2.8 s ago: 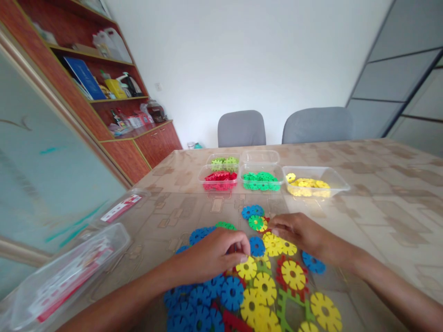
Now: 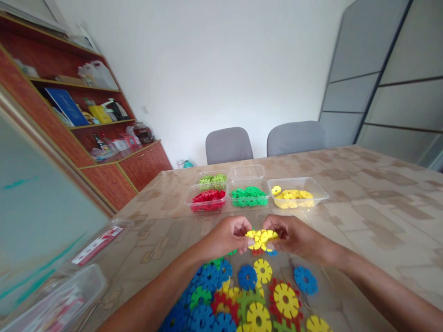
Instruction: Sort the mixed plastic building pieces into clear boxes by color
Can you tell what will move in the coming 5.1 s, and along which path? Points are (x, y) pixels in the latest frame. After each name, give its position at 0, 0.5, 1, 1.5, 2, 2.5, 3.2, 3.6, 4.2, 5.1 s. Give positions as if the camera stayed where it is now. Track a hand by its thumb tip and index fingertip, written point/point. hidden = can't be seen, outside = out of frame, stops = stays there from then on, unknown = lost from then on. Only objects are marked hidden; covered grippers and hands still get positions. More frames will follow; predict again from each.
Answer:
bunch of yellow snowflake discs: (261, 239) (280, 203) (284, 194) hidden hidden hidden hidden hidden hidden hidden
pile of mixed plastic building pieces: (239, 297) (239, 297) (239, 297) (230, 327) (224, 307) (230, 302) (224, 308) (221, 314) (221, 309) (221, 309)
bunch of blue snowflake discs: hidden hidden hidden hidden hidden hidden hidden hidden (218, 287) (219, 298)
left hand: (257, 244)/(250, 239) (251, 234)/(249, 228) (219, 247)/(224, 246) outside/(237, 331) (208, 279)/(215, 252) (228, 292)/(231, 260) (214, 298)/(219, 257) (210, 280)/(218, 273) (218, 315)/(228, 278) (226, 320)/(225, 292)
right hand: (267, 246)/(270, 240) (279, 205)/(277, 200) (300, 194)/(293, 193) outside (281, 309)/(263, 292) (279, 310)/(256, 296) (234, 290)/(227, 286) (243, 268)/(249, 281) (258, 250)/(257, 258) (272, 291)/(261, 279)

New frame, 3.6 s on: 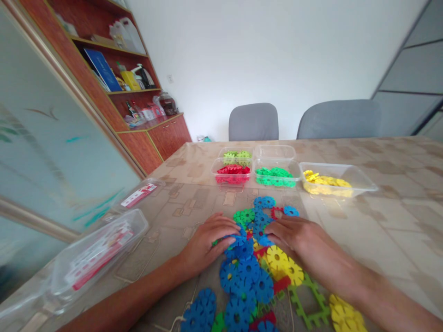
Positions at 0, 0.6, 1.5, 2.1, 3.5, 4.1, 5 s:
bunch of blue snowflake discs: hidden (242, 247) (244, 256) (232, 232) (283, 156) (268, 159) (273, 161)
left hand: (236, 240)/(243, 236) (242, 268)/(252, 243) (249, 274)/(248, 253) (232, 239)/(238, 223) (241, 208)/(238, 205) (211, 230)/(217, 211) (219, 225)/(217, 223)
right hand: (269, 237)/(274, 249) (286, 225)/(283, 231) (294, 262)/(284, 251) (273, 294)/(249, 266) (277, 153)/(278, 153) (270, 159)/(270, 154) (273, 241)/(265, 233)

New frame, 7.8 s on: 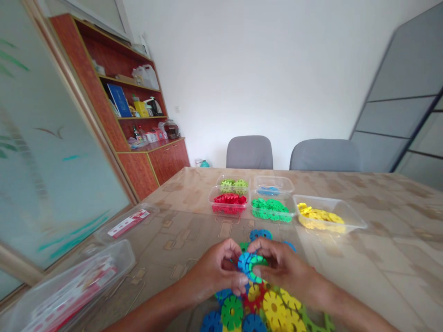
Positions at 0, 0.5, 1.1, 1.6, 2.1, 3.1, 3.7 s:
bunch of blue snowflake discs: (248, 265) (269, 186) stops
green snowflake disc: (257, 268) (267, 184) (263, 188) stops
bunch of blue snowflake discs: hidden (289, 249) (289, 249) (288, 250) (260, 236) (266, 238) (260, 236)
blue snowflake disc: hidden hidden hidden (228, 256) (228, 252) (237, 250) (254, 239)
left hand: (252, 281)/(240, 261) (231, 246)/(229, 239) (234, 263)/(239, 249) (231, 260)/(231, 261) (228, 255)/(230, 254) (237, 252)/(240, 253) (254, 242)/(249, 235)
right hand: (253, 271)/(251, 261) (272, 176)/(272, 174) (296, 258)/(287, 247) (291, 248)/(287, 243) (263, 243)/(257, 233) (270, 244)/(261, 236) (262, 238)/(266, 235)

